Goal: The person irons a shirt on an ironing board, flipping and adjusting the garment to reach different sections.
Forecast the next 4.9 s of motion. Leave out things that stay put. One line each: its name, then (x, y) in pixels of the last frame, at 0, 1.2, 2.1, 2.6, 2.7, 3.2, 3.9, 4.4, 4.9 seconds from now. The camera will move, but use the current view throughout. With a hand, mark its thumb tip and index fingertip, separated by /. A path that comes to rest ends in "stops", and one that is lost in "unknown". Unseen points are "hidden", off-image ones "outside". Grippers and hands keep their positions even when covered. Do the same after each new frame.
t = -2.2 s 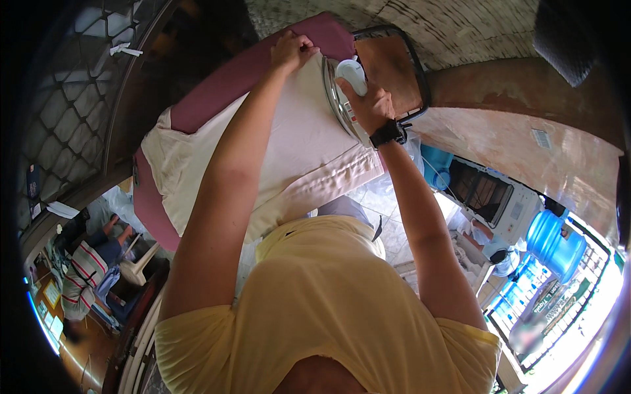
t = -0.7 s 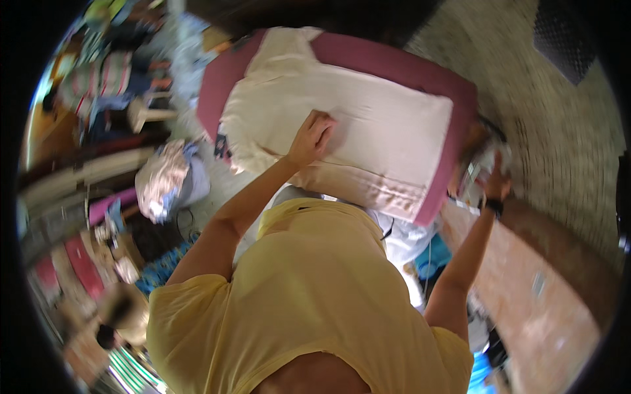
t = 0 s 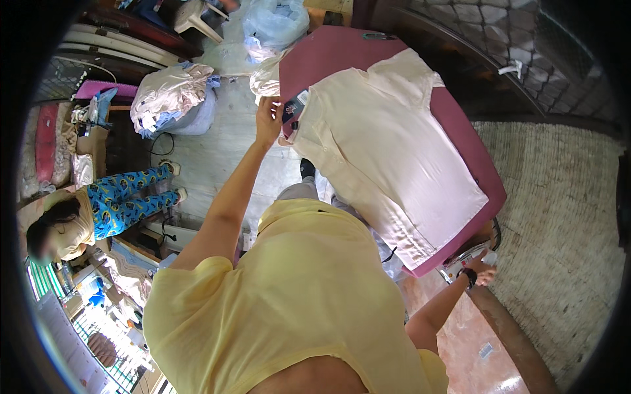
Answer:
pale pink shirt: (385, 153) (374, 147) (377, 145) (380, 145) (380, 144) (370, 136) (358, 116) (358, 116) (400, 149)
small dark thread snips: (376, 36) (383, 41) (322, 88) (336, 87) (335, 86) (323, 97) (327, 99) (377, 39) (379, 44)
left hand: (281, 106)/(282, 100) (317, 96)/(313, 93) (311, 97)/(314, 98) (316, 95)/(318, 97) (316, 95)/(318, 97) (317, 97)/(318, 98) (304, 94)/(304, 93) (294, 95)/(293, 85) (311, 107)/(313, 99)
right hand: (488, 247)/(495, 266) (381, 42)/(389, 37) (325, 96)/(324, 83) (330, 89)/(332, 88) (331, 86)/(335, 86) (328, 94)/(325, 105) (329, 99)/(327, 110) (382, 42)/(383, 37) (474, 208)/(484, 206)

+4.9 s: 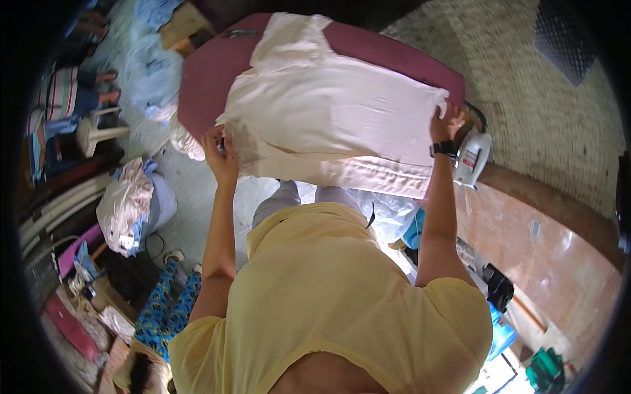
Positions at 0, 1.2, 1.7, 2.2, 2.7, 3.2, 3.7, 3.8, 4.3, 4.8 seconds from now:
pale pink shirt: (325, 118) (392, 139) (363, 337) (265, 379) (307, 370) outside (352, 128) (350, 127) (349, 125) (356, 130)
left hand: (229, 135)/(224, 128) (420, 185)/(433, 168) (325, 198)/(315, 202) (204, 225)/(193, 219) (161, 364)/(157, 361) (97, 165)/(89, 156) (248, 55)/(239, 48) (240, 64)/(231, 54) (227, 62)/(223, 57) (355, 86)/(358, 73)
right hand: (438, 107)/(446, 99) (437, 102)/(434, 92) (490, 165)/(479, 138) (539, 321)/(580, 310) (488, 329)/(500, 306) (541, 244)/(542, 236) (441, 105)/(443, 106) (439, 105)/(441, 108) (434, 102)/(437, 101) (437, 101)/(442, 102)

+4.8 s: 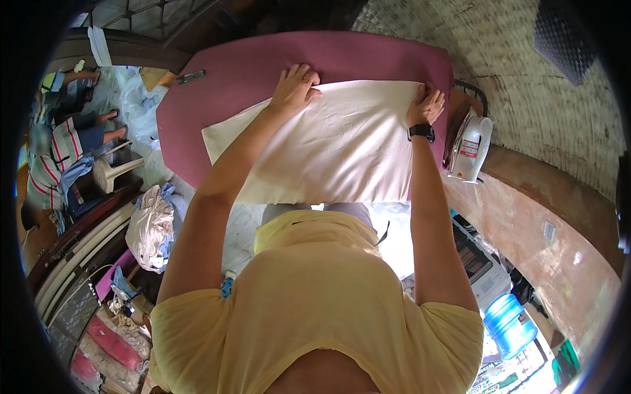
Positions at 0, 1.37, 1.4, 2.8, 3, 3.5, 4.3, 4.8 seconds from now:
white clothes iron: (469, 146) (469, 146) (469, 146) (469, 154) (441, 181) (411, 147) (402, 101) (354, 82)
pale pink shirt: (320, 146) (309, 136) (310, 136) (333, 133) (333, 133) (333, 133) (311, 137) (306, 132)
left hand: (319, 94)/(318, 79) (216, 86)/(201, 91) (217, 86)/(203, 92) (399, 131)/(414, 116) (404, 122)/(413, 114) (401, 88)/(408, 89) (212, 94)/(195, 105) (207, 88)/(198, 92)
right hand: (422, 86)/(429, 86) (418, 92)/(430, 86) (416, 92)/(429, 86) (478, 135)/(474, 151) (440, 171)/(439, 179) (407, 138)/(414, 153) (396, 88)/(409, 91) (348, 75)/(363, 72)

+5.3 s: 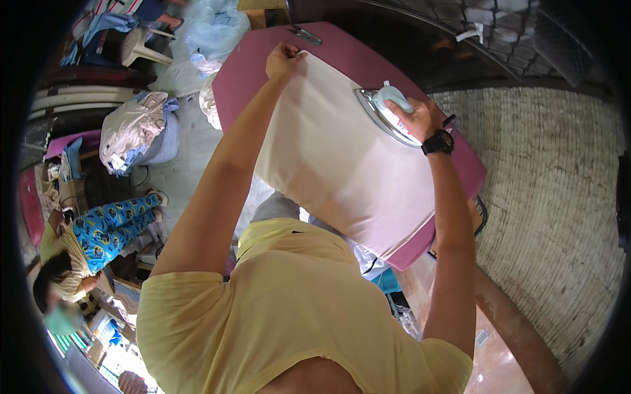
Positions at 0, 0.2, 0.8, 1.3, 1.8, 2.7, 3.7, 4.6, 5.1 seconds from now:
white clothes iron: (389, 116) (361, 92) (327, 70) (321, 69) (471, 200) (418, 128) (396, 143) (425, 199) (423, 213)
left hand: (304, 55)/(294, 53) (302, 55)/(300, 53) (288, 77)/(281, 73) (286, 69)/(280, 67) (309, 65)/(292, 60) (302, 53)/(290, 54) (365, 120)/(372, 105) (383, 138)/(395, 118) (382, 138)/(394, 118)
right hand: (387, 103)/(399, 110) (350, 76)/(373, 87) (312, 59)/(339, 63) (306, 51)/(335, 59) (481, 173)/(481, 189) (416, 115)/(425, 120) (393, 120)/(397, 130) (435, 185)/(433, 200) (436, 202)/(427, 215)

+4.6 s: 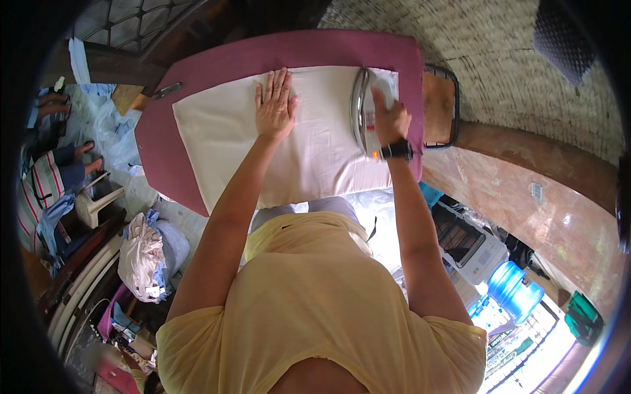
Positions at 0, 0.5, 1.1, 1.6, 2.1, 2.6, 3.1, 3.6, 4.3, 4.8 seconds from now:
white clothes iron: (374, 111) (384, 124) (393, 86) (395, 167) (362, 144) (331, 153) (300, 126) (258, 131) (224, 119) (213, 168)
pale pink shirt: (294, 133) (294, 133) (294, 133) (294, 133) (294, 133) (294, 133) (280, 137) stops
left hand: (296, 95)/(290, 72) (295, 96)/(288, 73) (296, 93)/(289, 70) (296, 96)/(289, 73) (294, 92)/(290, 71) (198, 168)/(180, 165) (202, 174)/(196, 174) (202, 158)/(196, 140) (203, 154)/(196, 135) (182, 159)/(180, 146)
right hand: (372, 92)/(386, 104) (389, 105)/(395, 121) (395, 54)/(400, 75) (396, 157)/(401, 161) (356, 144)/(371, 135) (321, 145)/(334, 137) (291, 94)/(302, 115) (244, 111)/(262, 116) (202, 92)/(219, 104) (195, 156)/(209, 170)

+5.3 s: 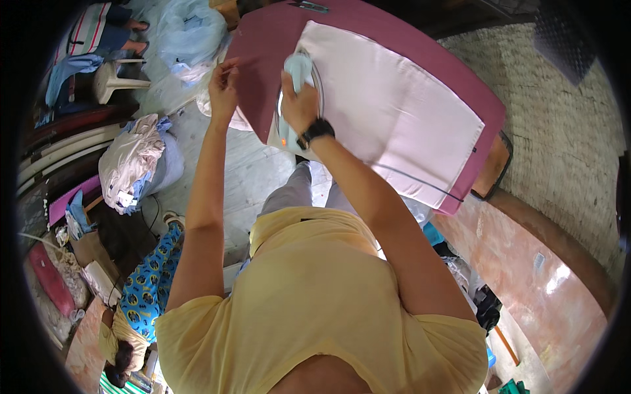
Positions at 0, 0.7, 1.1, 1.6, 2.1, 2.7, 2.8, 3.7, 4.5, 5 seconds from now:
white clothes iron: (298, 98) (373, 79) (378, 66) (415, 55) (448, 82) (421, 64) (410, 57) (439, 144) (418, 166) (469, 136)
pale pink shirt: (378, 108) (378, 108) (378, 108) (378, 108) (375, 118) (370, 119) (368, 119) (374, 119) stops
left hand: (236, 69)/(236, 61) (331, 82)/(338, 64) (332, 84)/(338, 64) (335, 62)/(333, 46) (306, 28)/(293, 31) (304, 29)/(292, 33) (303, 30)/(291, 33) (404, 96)/(415, 78) (400, 92)/(409, 76) (398, 89)/(409, 74)
right hand: (282, 74)/(286, 94) (389, 47)/(381, 68) (394, 34)/(386, 53) (412, 28)/(411, 52) (444, 75)/(453, 75) (416, 62)/(430, 56) (403, 53)/(422, 52) (446, 127)/(442, 142) (415, 163)/(419, 168) (485, 118)/(473, 135)

